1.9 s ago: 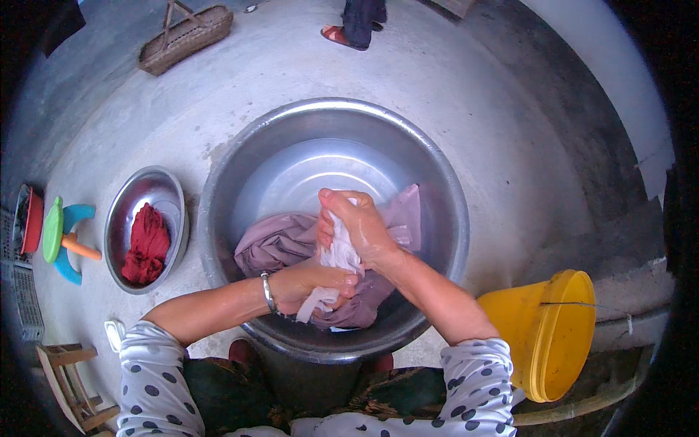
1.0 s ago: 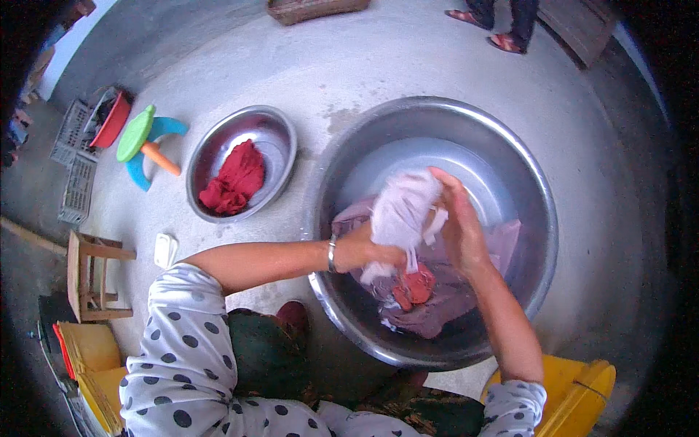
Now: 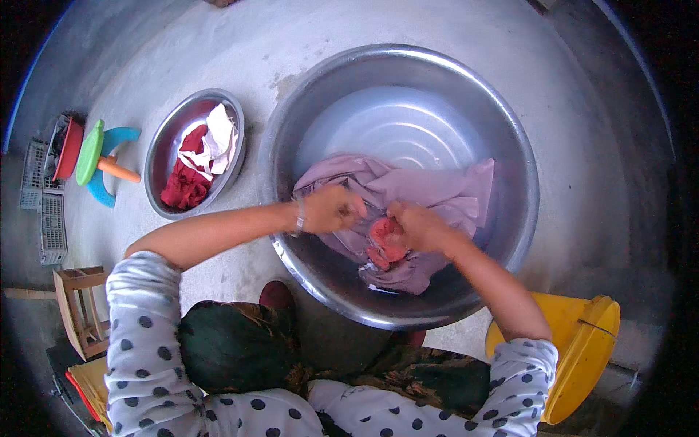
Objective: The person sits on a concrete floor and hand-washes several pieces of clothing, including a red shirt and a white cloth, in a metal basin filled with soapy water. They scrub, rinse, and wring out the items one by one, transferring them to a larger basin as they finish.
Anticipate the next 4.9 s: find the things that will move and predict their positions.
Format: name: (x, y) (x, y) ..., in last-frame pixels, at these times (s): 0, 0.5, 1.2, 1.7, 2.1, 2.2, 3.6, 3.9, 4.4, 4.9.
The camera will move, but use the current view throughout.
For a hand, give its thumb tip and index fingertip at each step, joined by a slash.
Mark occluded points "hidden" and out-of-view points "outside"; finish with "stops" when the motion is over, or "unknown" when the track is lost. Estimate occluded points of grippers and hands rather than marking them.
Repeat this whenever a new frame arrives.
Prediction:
coral red underwear: (386, 240) (427, 186) (399, 151) (405, 131) (416, 143) (418, 136) (391, 142) (387, 143) (387, 131) (421, 106)
left hand: (355, 220)/(362, 215) (413, 208)/(412, 190) (376, 147)/(372, 148) (376, 142)/(370, 134) (382, 127)/(380, 123) (383, 119)/(377, 112) (364, 126)/(359, 139) (365, 128)/(358, 135) (370, 121)/(377, 122) (354, 77)/(357, 80)
right hand: (396, 235)/(400, 227) (445, 148)/(448, 156) (419, 164)/(420, 150) (435, 165)/(435, 151) (451, 133)/(449, 139) (462, 121)/(461, 125) (408, 157)/(417, 151) (414, 129)/(415, 133) (400, 153)/(403, 144) (490, 89)/(493, 91)

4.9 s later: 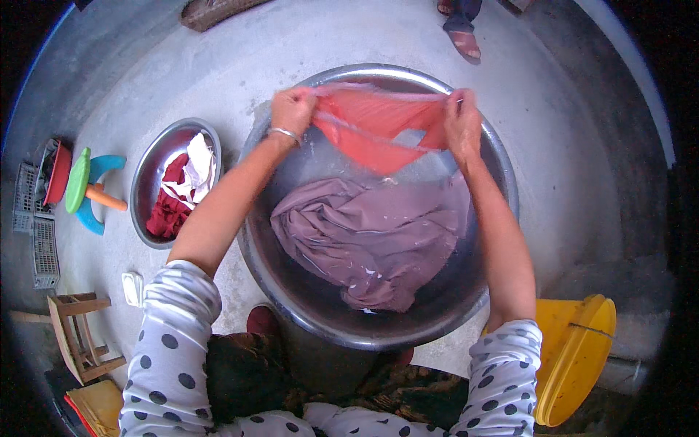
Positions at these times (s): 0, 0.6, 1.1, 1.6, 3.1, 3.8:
coral red underwear: (379, 125) (364, 160) (362, 167) (394, 94) (381, 127) (377, 124)
left hand: (314, 101)/(319, 104) (328, 177)/(328, 168) (320, 169)/(317, 148) (322, 42)/(334, 43) (293, 70)/(290, 72) (305, 77)/(314, 74)
right hand: (451, 98)/(455, 99) (393, 185)/(393, 177) (415, 166)/(417, 170) (494, 75)/(486, 78) (477, 114)/(472, 113) (474, 110)/(467, 105)

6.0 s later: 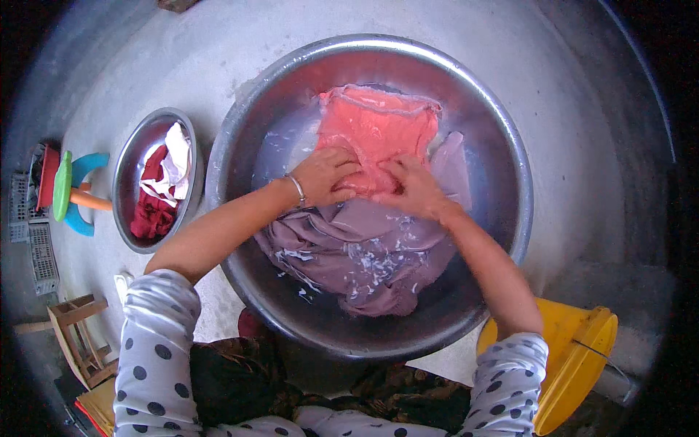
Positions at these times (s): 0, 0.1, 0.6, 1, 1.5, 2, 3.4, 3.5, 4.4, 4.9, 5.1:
coral red underwear: (376, 135) (376, 133) (375, 126) (371, 129) (370, 138) (349, 137) (373, 95) (373, 65) (361, 126) (371, 146) (384, 149)
left hand: (350, 184)/(355, 163) (352, 178)/(352, 159) (341, 156)/(341, 139) (357, 157)/(353, 145) (364, 139)/(360, 150) (304, 143)/(295, 134) (306, 86)/(319, 78) (289, 31)/(308, 26) (320, 163)/(324, 156) (359, 124)/(346, 104) (381, 100)/(366, 92)
right hand: (388, 183)/(392, 170) (384, 181)/(389, 166) (401, 147)/(411, 140) (394, 158)/(396, 154) (370, 171)/(358, 163) (416, 118)/(407, 104) (471, 101)/(462, 80) (493, 75)/(487, 54) (403, 166)/(401, 159) (400, 139)/(393, 121) (385, 127)/(382, 113)

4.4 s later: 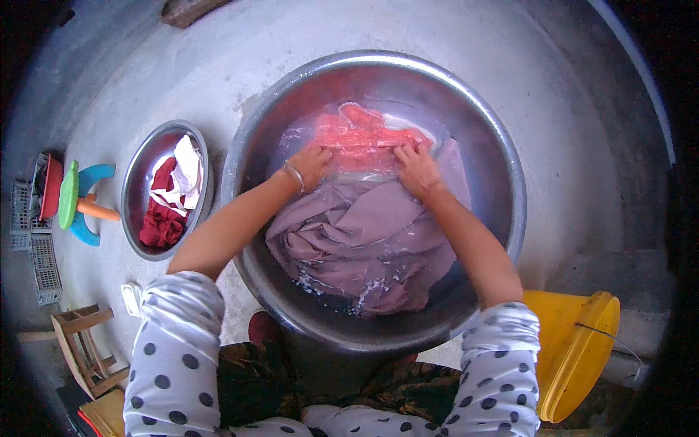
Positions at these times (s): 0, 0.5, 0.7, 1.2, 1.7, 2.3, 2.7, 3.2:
coral red underwear: (364, 140) (377, 154) (389, 154) (382, 188) (376, 224) (373, 211) (413, 236) (393, 198)
left hand: (327, 175)/(330, 168) (366, 134)/(355, 118) (386, 112)/(373, 107) (361, 201)/(377, 198) (379, 211)/(402, 215) (391, 233)/(393, 232) (421, 246)/(417, 264) (408, 232)/(396, 235)
right hand: (404, 176)/(402, 169) (401, 147)/(395, 132) (389, 135)/(386, 124) (388, 160)/(385, 161) (393, 228)/(362, 188) (394, 192)/(368, 166) (427, 143)/(386, 148) (399, 145)/(385, 152)

